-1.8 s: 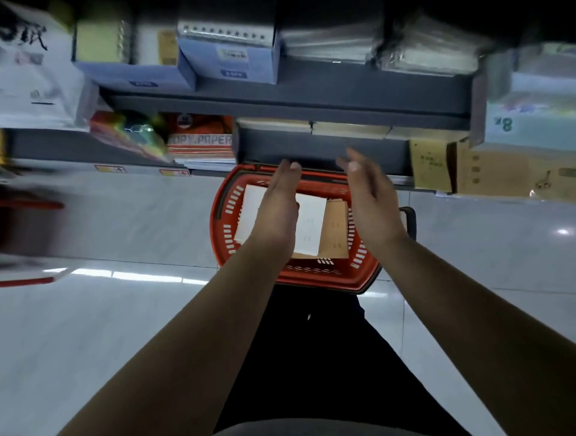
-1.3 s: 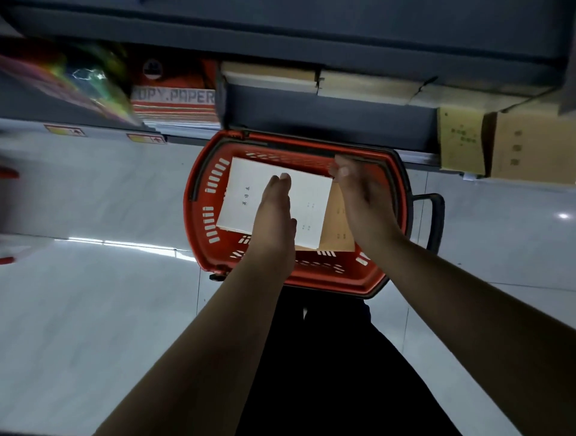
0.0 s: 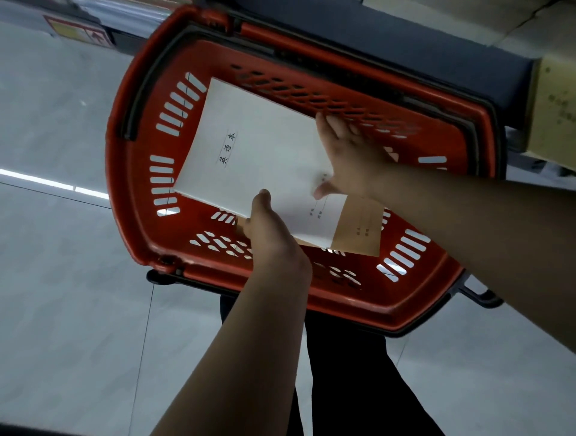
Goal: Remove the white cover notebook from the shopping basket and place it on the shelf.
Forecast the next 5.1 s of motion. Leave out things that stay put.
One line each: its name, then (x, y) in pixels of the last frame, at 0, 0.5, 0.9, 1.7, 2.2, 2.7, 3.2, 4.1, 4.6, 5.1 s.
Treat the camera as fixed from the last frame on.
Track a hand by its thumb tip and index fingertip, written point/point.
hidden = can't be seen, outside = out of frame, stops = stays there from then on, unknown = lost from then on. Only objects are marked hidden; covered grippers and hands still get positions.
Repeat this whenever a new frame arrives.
white cover notebook: (265, 164) (264, 162) (261, 167) (273, 184) (281, 188) (308, 160) (345, 136) hidden hidden hidden
left hand: (265, 189)/(262, 199) (275, 206)/(266, 204) (283, 207)/(278, 204) (271, 228)/(263, 213) (253, 234)/(252, 230) (259, 188)/(236, 186) (274, 166)/(241, 111) unknown
right hand: (308, 194)/(321, 109) (313, 195)/(321, 109) (323, 197)/(326, 118) (346, 168)/(340, 163) (352, 172)/(334, 160) (386, 171)/(374, 149) (443, 167)/(428, 143) unknown

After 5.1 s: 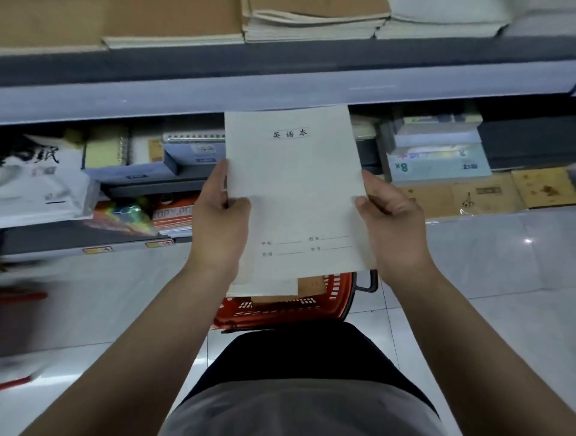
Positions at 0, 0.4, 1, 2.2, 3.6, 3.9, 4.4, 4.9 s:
white cover notebook: (295, 193) (306, 192) (314, 171) outside outside outside outside outside
left hand: (239, 206)/(233, 160) (241, 202)/(225, 151) (236, 188)/(220, 122) (365, 45)/outside (441, 112)/(406, 11) (438, 92)/(400, 9) (423, 73)/outside (432, 42)/outside
right hand: (357, 202)/(355, 170) (375, 206)/(373, 172) (395, 193)/(400, 156) (530, 28)/(539, 12) (523, 30)/(522, 24) (515, 61)/(530, 18) (501, 67)/(503, 37) (500, 55)/(500, 52)

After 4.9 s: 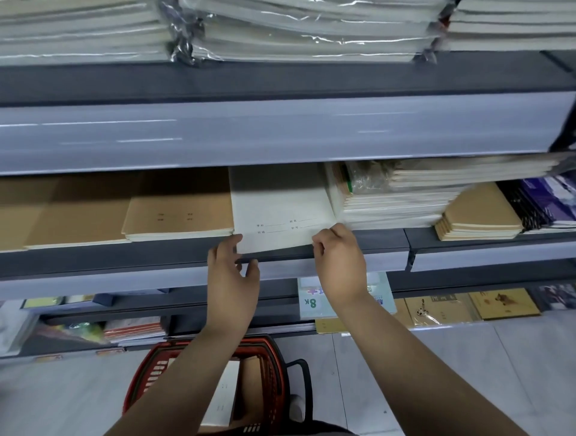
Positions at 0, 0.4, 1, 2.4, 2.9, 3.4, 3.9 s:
white cover notebook: (281, 200) (286, 190) (285, 186) (148, 287) hidden hidden hidden
left hand: (252, 259)/(241, 231) (257, 256)/(247, 221) (263, 252)/(245, 219) (33, 431)/(88, 350) (94, 411)/(126, 358) (152, 378)/(160, 364) (175, 389)/(176, 382)
right hand: (327, 252)/(321, 254) (324, 247)/(317, 247) (322, 242)/(313, 239) (103, 400)/(148, 347) (139, 395)/(164, 360) (176, 373)/(188, 350) (193, 377)/(200, 361)

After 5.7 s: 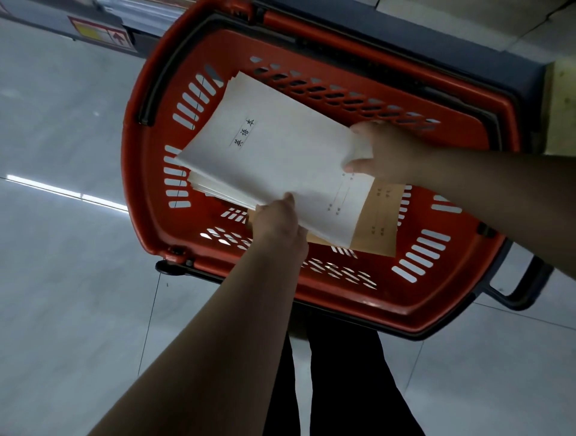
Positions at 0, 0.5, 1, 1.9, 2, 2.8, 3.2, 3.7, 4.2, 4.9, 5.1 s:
white cover notebook: (281, 162) (290, 169) (293, 175) hidden hidden hidden hidden hidden hidden hidden hidden
right hand: (342, 169)/(349, 128) (328, 131)/(349, 140) (352, 140)/(345, 137) (500, 174)/(467, 176) (542, 176)/(503, 178) unknown

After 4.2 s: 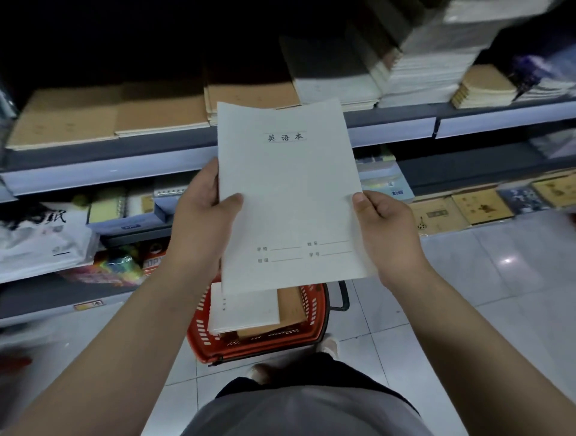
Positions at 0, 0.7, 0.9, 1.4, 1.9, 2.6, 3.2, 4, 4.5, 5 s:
white cover notebook: (292, 195) (314, 145) (322, 132) (337, 123) (346, 115) (343, 103) (334, 78) (332, 63) (333, 64) (335, 73)
left hand: (239, 198)/(247, 155) (265, 137)/(271, 95) (277, 126)/(279, 87) (300, 123)/(306, 89) (318, 131)/(321, 99) (317, 129)/(307, 111) (318, 124)/(306, 99) (321, 110)/(304, 86) (339, 96)/(299, 78) (315, 90)/(294, 71)
right hand: (358, 193)/(343, 203) (382, 139)/(369, 145) (387, 123)/(373, 133) (391, 114)/(379, 126) (389, 107)/(379, 119) (364, 127)/(382, 96) (369, 117)/(371, 103) (370, 96)/(373, 102) (370, 94)/(372, 105) (376, 86)/(372, 97)

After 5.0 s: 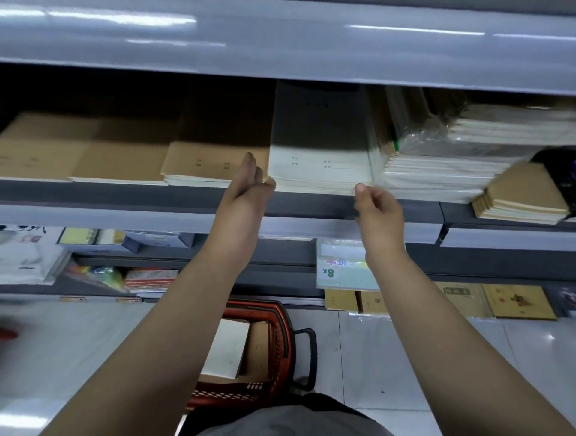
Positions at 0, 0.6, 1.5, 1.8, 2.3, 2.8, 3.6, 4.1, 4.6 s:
white cover notebook: (226, 348) (226, 348) (226, 348) (226, 348) (226, 348) (226, 348) (226, 348) (214, 341) (210, 341)
left hand: (265, 188)/(251, 156) (173, 209)/(184, 179) (131, 290)/(153, 264) (163, 286)/(174, 275) (172, 307)/(180, 302) (187, 331)/(190, 332) (202, 353)/(203, 360) (202, 356)/(204, 361) (207, 360)/(206, 356)
right hand: (358, 185)/(354, 192) (277, 192)/(263, 176) (182, 292)/(191, 270) (197, 291)/(203, 280) (204, 302)/(210, 295) (210, 314)/(212, 309) (212, 336)/(221, 323) (216, 337)/(226, 324) (212, 344)/(229, 324)

